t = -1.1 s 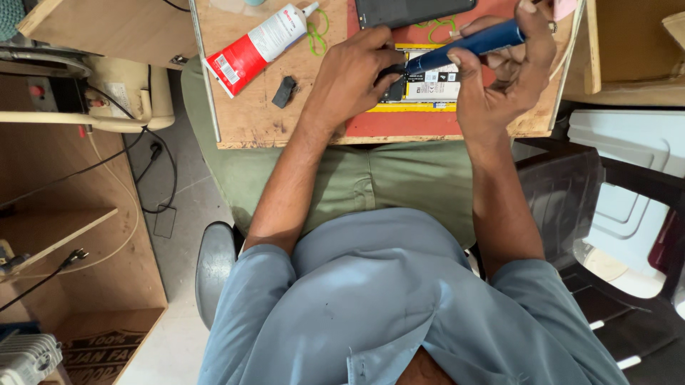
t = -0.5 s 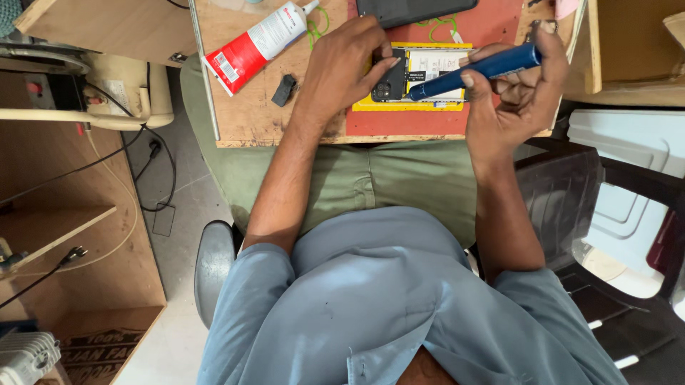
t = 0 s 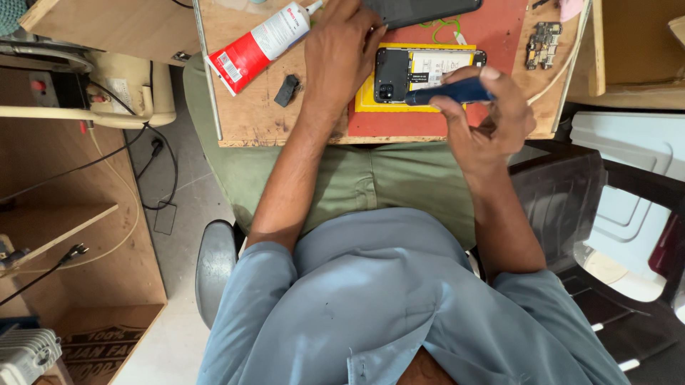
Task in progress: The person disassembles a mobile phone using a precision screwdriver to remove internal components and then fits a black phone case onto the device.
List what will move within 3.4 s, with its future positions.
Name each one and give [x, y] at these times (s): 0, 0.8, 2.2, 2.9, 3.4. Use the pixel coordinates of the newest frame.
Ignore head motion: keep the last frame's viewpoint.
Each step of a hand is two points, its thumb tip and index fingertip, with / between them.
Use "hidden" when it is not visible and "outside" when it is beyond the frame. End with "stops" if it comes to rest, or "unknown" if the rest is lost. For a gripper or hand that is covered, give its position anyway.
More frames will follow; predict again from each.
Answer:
blue precision screwdriver: [453, 92] [469, 82] [437, 57] [423, 73] [430, 70]
left hand: [382, 29]/[374, 28] [390, 86]/[400, 69] [370, 29]/[364, 23] [369, 27]/[365, 24] [366, 21]/[363, 18]
right hand: [434, 94]/[491, 66] [455, 81]/[521, 52] [420, 60]/[481, 16] [402, 80]/[453, 45] [410, 76]/[463, 42]

